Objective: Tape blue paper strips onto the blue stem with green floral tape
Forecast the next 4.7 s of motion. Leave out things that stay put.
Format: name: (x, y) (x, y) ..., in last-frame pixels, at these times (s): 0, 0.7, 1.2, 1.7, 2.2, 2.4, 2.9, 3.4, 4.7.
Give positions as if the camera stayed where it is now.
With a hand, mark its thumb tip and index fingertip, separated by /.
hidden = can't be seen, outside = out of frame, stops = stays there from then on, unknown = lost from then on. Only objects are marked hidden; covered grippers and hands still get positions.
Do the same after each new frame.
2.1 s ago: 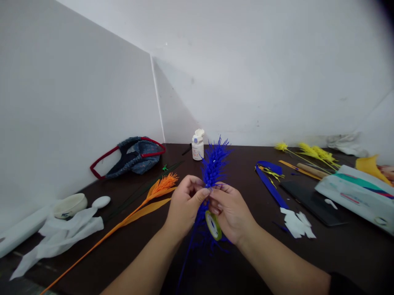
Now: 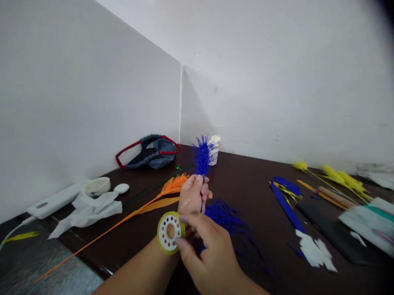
yellow-green tape roll: (171, 232) (174, 229) (176, 230) (178, 233) (180, 236) stops
small blue paper strip: hidden hidden (237, 197) (241, 184) (221, 185) (220, 187) (217, 182) (222, 177) (206, 172)
right hand: (176, 244)/(171, 225) (238, 207)/(231, 206) (237, 198)/(233, 197) (240, 184)/(242, 181) (227, 184)/(226, 179) (227, 186)/(225, 183) (220, 191)/(218, 183) (225, 175)/(225, 175) (212, 173)/(207, 174)

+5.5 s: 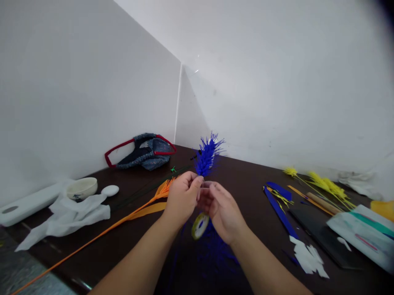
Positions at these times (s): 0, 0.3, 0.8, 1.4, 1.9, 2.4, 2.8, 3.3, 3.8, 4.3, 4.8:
blue paper wheat stalk: (201, 173) (206, 177) (208, 178) (210, 181) (212, 181) (212, 179) (206, 178) (203, 175) (198, 171) (196, 171) (199, 174)
yellow-green tape roll: (200, 225) (196, 217) (212, 222) (214, 224) (219, 217) (221, 217) (220, 221) (222, 233) (224, 227) (184, 249) (182, 249)
left hand: (202, 177)/(201, 187) (205, 182)/(203, 192) (205, 181)/(201, 192) (209, 181)/(206, 193) (211, 184)/(211, 200) (212, 182)/(210, 197) (207, 182)/(204, 191) (203, 179)/(203, 188) (198, 177)/(200, 187) (198, 173)/(199, 181) (202, 175)/(203, 184)
right hand: (212, 182)/(206, 184) (202, 190)/(204, 187) (207, 188)/(210, 188) (210, 186)/(211, 189) (211, 185)/(216, 190) (214, 185)/(217, 188) (212, 189)/(213, 190) (211, 220)/(211, 216) (217, 219)/(215, 214) (188, 242)/(202, 229) (184, 243)/(195, 233)

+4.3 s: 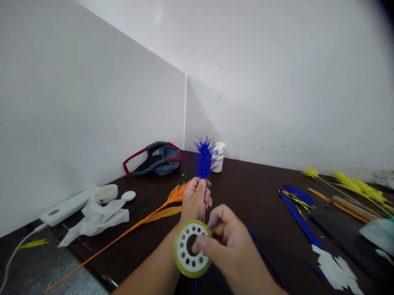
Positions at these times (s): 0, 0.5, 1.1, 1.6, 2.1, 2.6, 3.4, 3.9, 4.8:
blue paper wheat stalk: (203, 175) (205, 178) (201, 175) (202, 175) (206, 177) (206, 180) (208, 182) (209, 181) (214, 184)
yellow-green tape roll: (193, 248) (192, 248) (257, 212) (236, 234) (247, 257) (182, 248) (180, 234) (181, 235) (185, 236)
small blue paper strip: hidden hidden hidden hidden hidden hidden hidden (254, 230) (262, 233)
left hand: (204, 177)/(207, 185) (209, 180)/(210, 188) (202, 178)/(204, 185) (203, 180)/(206, 187) (207, 180)/(209, 188) (208, 181)/(212, 190) (211, 181)/(212, 188) (211, 182)/(215, 188) (216, 185)/(219, 190)
right hand: (196, 242)/(210, 231) (193, 243)/(203, 234) (252, 200)/(252, 194) (235, 234)/(224, 210) (236, 241)/(228, 213) (192, 250)/(180, 236) (252, 225)/(247, 223) (259, 233)/(254, 231) (269, 240)/(266, 239)

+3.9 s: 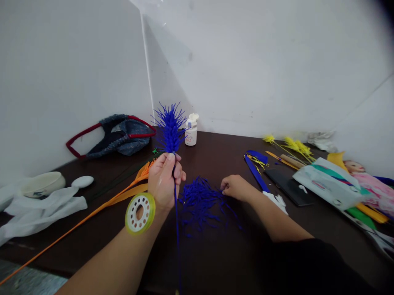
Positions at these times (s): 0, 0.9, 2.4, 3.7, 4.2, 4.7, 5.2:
blue paper wheat stalk: (172, 153) (178, 156) (184, 158) (188, 161) (190, 163) (190, 161) (180, 156)
yellow-green tape roll: (140, 214) (145, 214) (143, 215) (204, 206) (197, 197) (199, 196) (214, 203)
small blue paper strip: (222, 191) (227, 193) (186, 155) hidden hidden hidden hidden
left hand: (175, 154)/(180, 160) (182, 156)/(185, 162) (184, 160)/(188, 169) (187, 164)/(182, 178) (189, 165)/(185, 180) (192, 164)/(188, 180) (181, 160)/(187, 170)
right hand: (225, 192)/(221, 192) (232, 197)/(230, 196) (187, 159)/(189, 156) (189, 168)/(191, 171) (191, 167)/(194, 171) (191, 166)/(195, 169) (200, 188)/(199, 179)

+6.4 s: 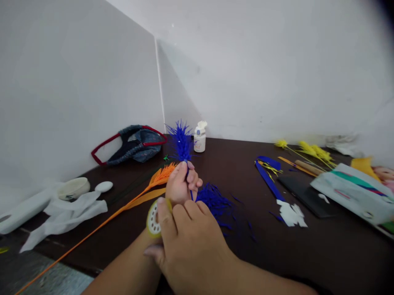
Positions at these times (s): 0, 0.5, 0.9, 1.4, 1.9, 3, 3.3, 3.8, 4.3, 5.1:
blue paper wheat stalk: (185, 161) (184, 160) (188, 161) (189, 161) (196, 164) (195, 163) (198, 166) (199, 167) (204, 169) (204, 168)
yellow-green tape roll: (156, 218) (157, 214) (160, 215) (160, 215) (163, 216) (175, 223) (202, 191) (216, 205) (219, 202) (217, 205)
small blue paper strip: hidden (235, 195) (234, 191) (233, 192) (206, 175) hidden hidden hidden hidden hidden
left hand: (187, 161)/(191, 167) (186, 160)/(190, 165) (190, 161)/(193, 168) (191, 161)/(195, 168) (196, 165)/(202, 172) (197, 167)/(197, 180) (198, 170)/(192, 182) (201, 170)/(196, 184) (204, 172)/(205, 184) (206, 172)/(205, 182)
right hand: (142, 255)/(154, 201) (239, 198)/(237, 196) (240, 193)/(237, 194) (241, 194)/(236, 194) (214, 172)/(206, 174) (212, 162)/(215, 162) (198, 179)/(201, 176) (204, 173)/(204, 176) (205, 172)/(210, 179) (206, 173)/(208, 176)

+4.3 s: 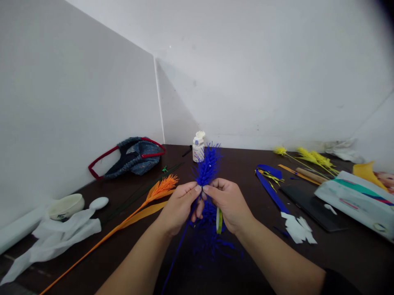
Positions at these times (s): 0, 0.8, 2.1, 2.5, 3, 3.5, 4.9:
blue paper wheat stalk: (203, 183) (202, 182) (178, 170) (183, 173) (179, 176) (186, 177) (190, 177)
yellow-green tape roll: (219, 220) (217, 224) (205, 231) (155, 243) (149, 232) (155, 234) (157, 238)
small blue paper strip: hidden hidden hidden hidden (255, 244) (255, 243) (211, 184)
left hand: (202, 186)/(204, 200) (205, 186)/(204, 197) (179, 171)/(183, 179) (184, 175)/(190, 182) (179, 174)/(183, 178) (186, 175)/(190, 181) (191, 177)/(196, 185)
right hand: (203, 186)/(209, 194) (204, 188)/(206, 191) (203, 202)/(196, 202) (162, 269)/(158, 222) (256, 223)/(251, 224) (266, 241)/(249, 241) (212, 184)/(212, 182)

